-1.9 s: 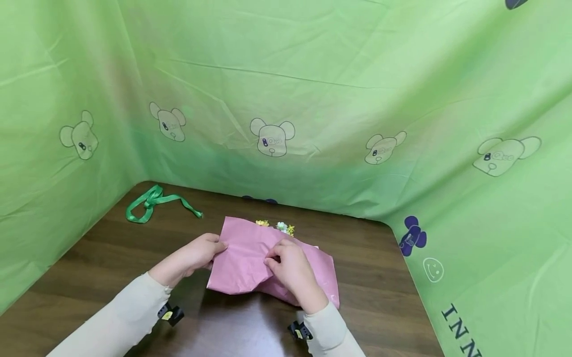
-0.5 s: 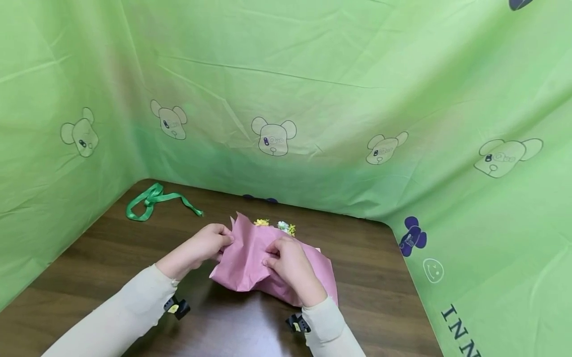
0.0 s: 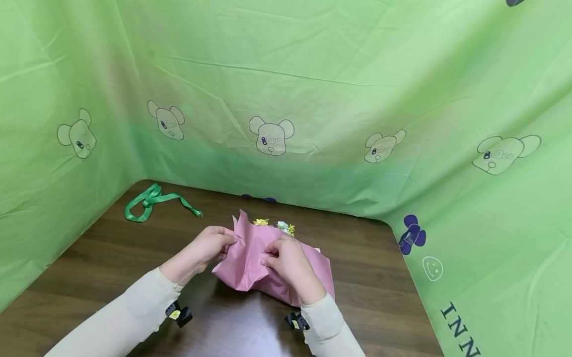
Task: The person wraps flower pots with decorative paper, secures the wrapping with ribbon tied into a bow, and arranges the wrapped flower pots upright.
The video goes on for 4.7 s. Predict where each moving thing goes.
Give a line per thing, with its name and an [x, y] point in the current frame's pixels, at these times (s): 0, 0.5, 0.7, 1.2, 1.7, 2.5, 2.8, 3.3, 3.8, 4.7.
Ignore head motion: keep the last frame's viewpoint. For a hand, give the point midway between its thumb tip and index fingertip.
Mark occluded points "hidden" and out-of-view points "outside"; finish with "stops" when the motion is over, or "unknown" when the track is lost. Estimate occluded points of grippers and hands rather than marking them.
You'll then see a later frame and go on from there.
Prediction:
pink wrapping paper: [261, 263] [263, 269] [264, 271] [267, 273] [269, 271] [271, 271] [271, 272] [267, 272] [265, 272] [270, 273]
pot of yellow and white flowers: [276, 226] [276, 226] [276, 226] [276, 226] [276, 226] [276, 226] [261, 227] [258, 229] [254, 227] [262, 227]
left hand: [242, 242] [256, 246] [261, 247] [262, 250] [263, 249] [262, 242] [258, 267] [244, 275] [246, 285] [264, 259]

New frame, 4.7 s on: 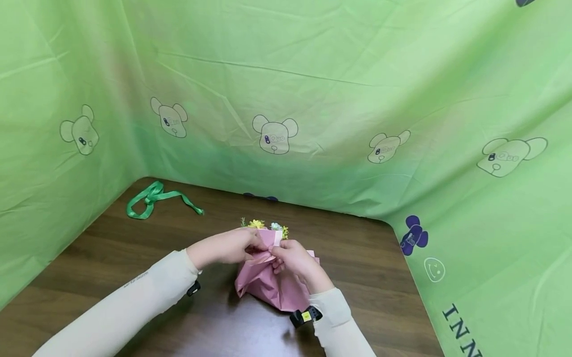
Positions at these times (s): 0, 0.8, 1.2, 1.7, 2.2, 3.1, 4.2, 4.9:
pink wrapping paper: [272, 273] [278, 253] [283, 253] [280, 256] [280, 261] [275, 263] stops
pot of yellow and white flowers: [266, 227] [267, 228] [261, 228] [261, 228] [256, 229] [263, 230] [252, 229] [253, 228]
left hand: [266, 258] [262, 261] [262, 257] [262, 261] [257, 266] [268, 266] [262, 270] [262, 271]
right hand: [274, 256] [258, 278] [261, 290] [260, 294] [268, 301] [272, 274] [319, 281] [317, 279]

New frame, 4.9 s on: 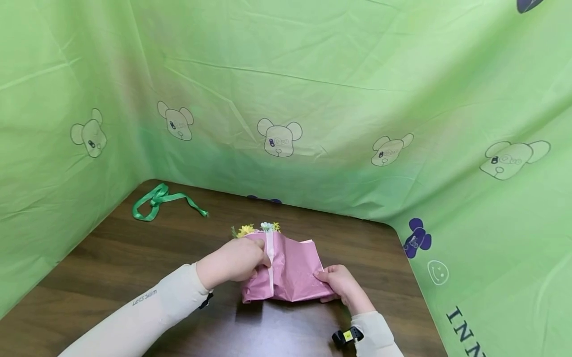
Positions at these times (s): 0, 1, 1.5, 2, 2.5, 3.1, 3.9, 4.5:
pink wrapping paper: [282, 267] [282, 268] [279, 267] [277, 266] [279, 271] [283, 271] [270, 269] [271, 269]
pot of yellow and white flowers: [258, 229] [260, 229] [260, 229] [265, 230] [271, 230] [277, 230] stops
left hand: [267, 272] [268, 270] [267, 269] [268, 274] [279, 275] [286, 281] [274, 251] [276, 263]
right hand: [321, 280] [319, 265] [307, 260] [298, 256] [295, 254] [292, 255] [280, 257] [280, 263]

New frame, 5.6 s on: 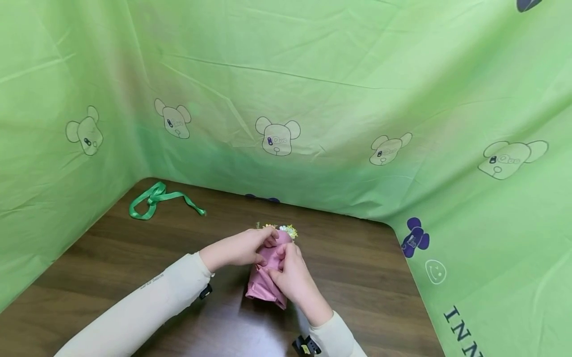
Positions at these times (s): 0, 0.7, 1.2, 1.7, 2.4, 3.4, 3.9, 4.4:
left hand: [278, 252] [275, 263] [277, 265] [276, 267] [275, 270] stops
right hand: [279, 265] [272, 288] [274, 301] [277, 297] [285, 307] [289, 259] [284, 263] [276, 266]

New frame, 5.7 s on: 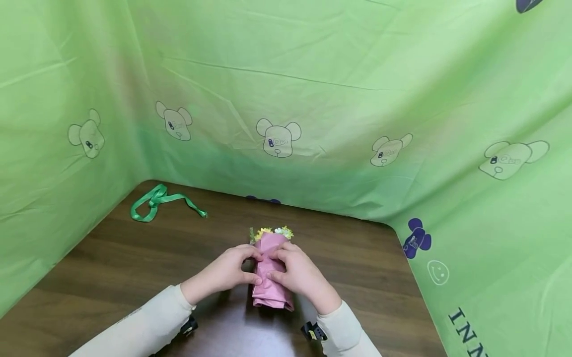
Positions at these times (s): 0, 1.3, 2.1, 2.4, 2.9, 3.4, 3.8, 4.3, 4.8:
green ribbon: [163, 199] [159, 201] [189, 203] [209, 209] [244, 213] [262, 226] [262, 226] [262, 226] [253, 227]
left hand: [267, 271] [205, 215] [265, 200] [292, 196] [327, 210] [283, 227] [271, 266] [266, 255] [243, 225]

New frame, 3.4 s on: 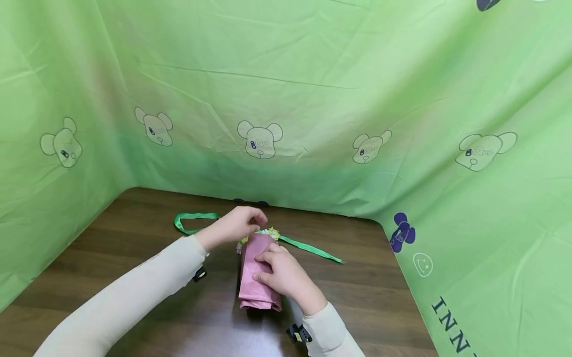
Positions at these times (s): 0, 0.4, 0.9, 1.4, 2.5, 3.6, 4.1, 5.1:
green ribbon: [210, 216] [210, 216] [210, 216] [233, 228] [221, 227] [219, 228] [219, 228] [216, 237]
left hand: [269, 228] [256, 266] [252, 256] [229, 227] [123, 208] [265, 277] [266, 285] [267, 288]
right hand: [260, 269] [260, 269] [260, 270] [260, 270] [259, 269] [265, 268] [274, 264] [345, 268]

